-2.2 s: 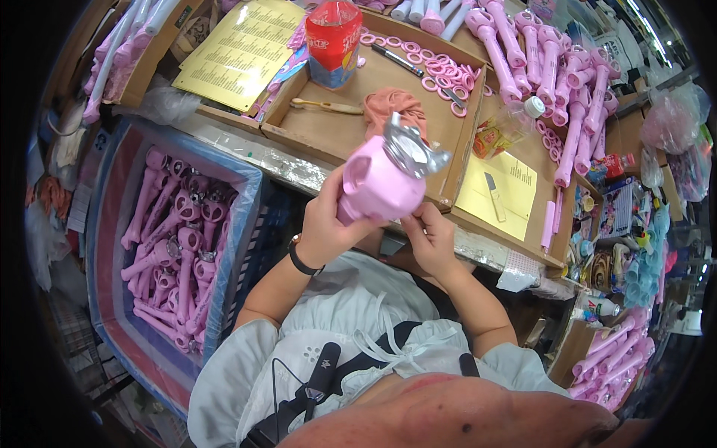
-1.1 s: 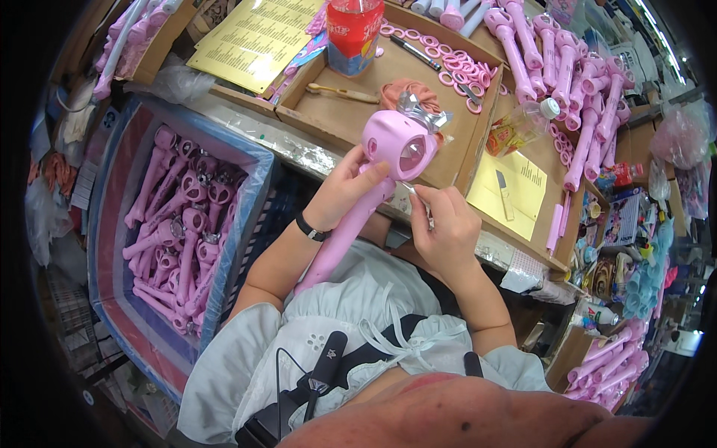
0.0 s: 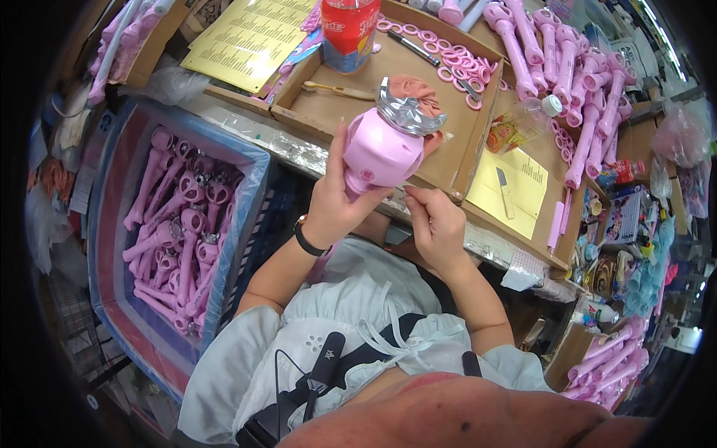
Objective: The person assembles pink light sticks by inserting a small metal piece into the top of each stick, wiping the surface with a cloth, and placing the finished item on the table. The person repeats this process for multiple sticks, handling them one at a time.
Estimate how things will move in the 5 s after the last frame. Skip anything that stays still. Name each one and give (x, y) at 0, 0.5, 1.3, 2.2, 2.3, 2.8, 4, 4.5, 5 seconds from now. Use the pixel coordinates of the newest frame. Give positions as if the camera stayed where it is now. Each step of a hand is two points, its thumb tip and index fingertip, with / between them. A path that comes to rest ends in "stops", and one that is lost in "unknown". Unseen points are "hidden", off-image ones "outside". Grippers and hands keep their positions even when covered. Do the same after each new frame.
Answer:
pink light stick with silver crown: (364, 177) (367, 177) (381, 197) (287, 182) (288, 183) (291, 185) (243, 212) (305, 189) (314, 191)
small white-handled metal tool: (408, 195) (399, 198) hidden (482, 181) stops
left hand: (389, 190)/(342, 122) (388, 195)/(345, 126) (384, 217)/(347, 149) (233, 186)/(280, 134) (232, 188)/(277, 135) (241, 185)/(281, 135) (198, 229)/(216, 162) (288, 210)/(285, 162) unknown
right hand: (408, 197)/(409, 193) (400, 203)/(404, 199) (403, 212)/(396, 216) (523, 164)/(530, 153) (523, 167)/(530, 154) (526, 162)/(527, 153) (551, 161)/(551, 160) (560, 183)/(557, 185) (428, 189)/(437, 187)

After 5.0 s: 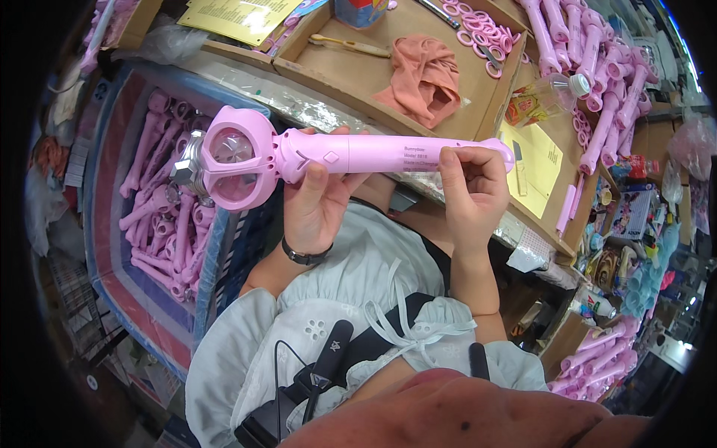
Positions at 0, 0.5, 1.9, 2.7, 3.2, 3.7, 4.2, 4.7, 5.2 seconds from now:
pink light stick with silver crown: (317, 150) (328, 152) (389, 76) (406, 66) (379, 99) (372, 91) (376, 101) (395, 117) (400, 125)
clear printed label sticker: (421, 158) (418, 153) (396, 151) (412, 139) (382, 206) (388, 201) (393, 197) (398, 193) (399, 199)
right hand: (446, 155)/(455, 154) (440, 151)/(449, 149) (397, 197)/(405, 162) (391, 200)/(401, 164) (389, 239)/(397, 191) (388, 233)/(417, 194) (435, 216)/(398, 217) (387, 230)/(386, 194) (389, 227)/(389, 192)

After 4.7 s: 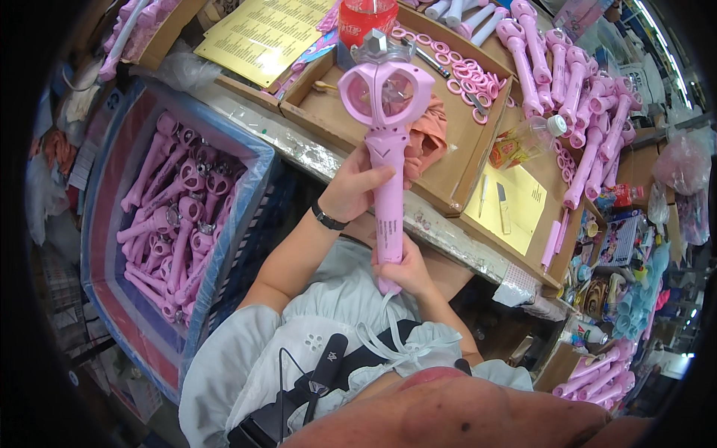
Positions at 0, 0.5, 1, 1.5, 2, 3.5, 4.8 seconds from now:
pink light stick with silver crown: (387, 162) (391, 170) (396, 177) (379, 154) (381, 157) (376, 166) (364, 169)
small white-handled metal tool: (483, 195) (483, 195) (483, 195) (483, 195) (483, 195) (414, 175) (410, 183)
clear printed label sticker: (388, 232) (388, 238) (380, 243) (384, 222) (380, 234) (371, 240) hidden
left hand: (392, 168)/(401, 135) (401, 183)/(405, 146) (406, 197)/(408, 149) (375, 158)/(385, 122) (393, 170)/(399, 147) (349, 133)/(386, 136) (384, 178)/(372, 145)
right hand: (376, 266)/(377, 234) (378, 263)/(379, 231) (455, 139)/(452, 118) (370, 231)/(381, 196) (358, 258)/(365, 235) (404, 178)/(424, 163) (415, 196)/(418, 179)

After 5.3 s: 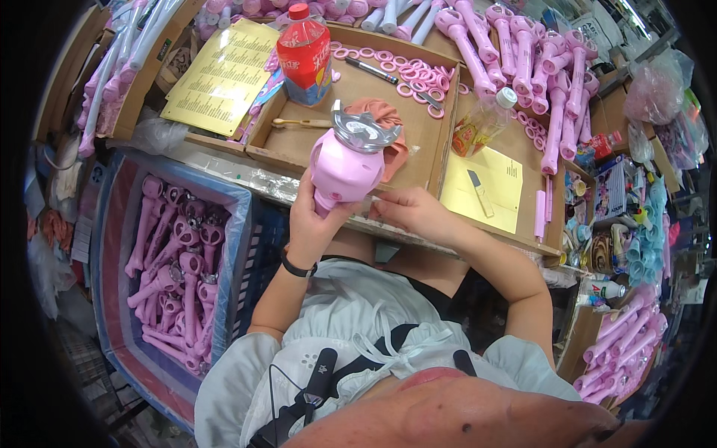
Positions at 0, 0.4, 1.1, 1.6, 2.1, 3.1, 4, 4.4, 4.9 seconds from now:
pink light stick with silver crown: (336, 188) (326, 193) (349, 159) (355, 178) (326, 173) (338, 172) (324, 167) (530, 88) (505, 29)
small white-handled metal tool: (375, 199) (381, 217) (390, 244) (441, 167) (382, 258) (386, 256) hidden hidden hidden
clear printed label sticker: hidden hidden (365, 227) (361, 247) (349, 248) (357, 244) (356, 210) hidden hidden
left hand: (354, 204)/(326, 164) (344, 197)/(327, 167) (363, 172)/(355, 150) (367, 195)/(367, 169) (278, 153)/(326, 128) (352, 190)/(351, 152) (297, 124)/(285, 107) (414, 328)/(457, 302) (443, 296)/(473, 294)
right hand: (377, 206)/(369, 209) (382, 204)/(379, 191) (351, 251)/(378, 241) (399, 173)/(420, 165) (339, 269)/(368, 253) (345, 268)/(373, 254) (412, 233)/(419, 207) (500, 200)/(505, 169) (506, 48)/(512, 49)

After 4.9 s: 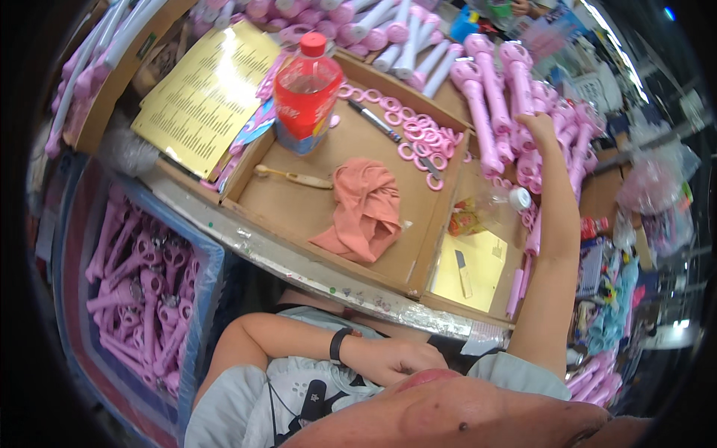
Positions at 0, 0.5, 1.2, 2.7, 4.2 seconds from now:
pink light stick with silver crown: hidden hidden hidden (236, 257) (269, 218)
orange cloth: (361, 209) (361, 209) (361, 209) (407, 207) (351, 273)
left hand: (422, 391)/(449, 391) (435, 375)/(459, 370) (223, 402)/(228, 345) (261, 330)/(244, 299) (217, 205)/(271, 166)
right hand: (518, 117)/(523, 117) (546, 125)/(550, 117) (340, 207)/(330, 191) (498, 160)/(475, 166) (337, 315)/(352, 276)

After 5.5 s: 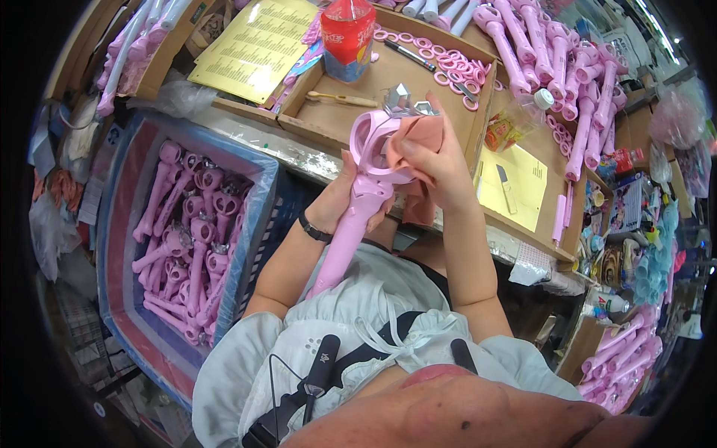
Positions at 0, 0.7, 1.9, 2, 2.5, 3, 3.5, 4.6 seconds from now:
pink light stick with silver crown: (369, 193) (378, 203) (396, 188) (383, 190) (373, 196) (355, 192) (332, 186) (350, 189)
orange cloth: (417, 155) (437, 195) (444, 192) (450, 182) (423, 182) (453, 137) (424, 109) (424, 109)
left hand: (338, 148)/(395, 179) (383, 196)/(381, 162) (406, 234)/(372, 154) (401, 214)/(376, 151) (347, 151)/(404, 178) (328, 148)/(386, 161) (301, 144)/(359, 155) (315, 147)/(359, 162)
right hand: (407, 139)/(427, 103) (420, 178)/(421, 159) (430, 182)/(442, 134) (440, 165)/(445, 132) (409, 175)/(446, 131) (466, 114)/(479, 95) (479, 173)/(488, 178) (400, 191)/(405, 184)

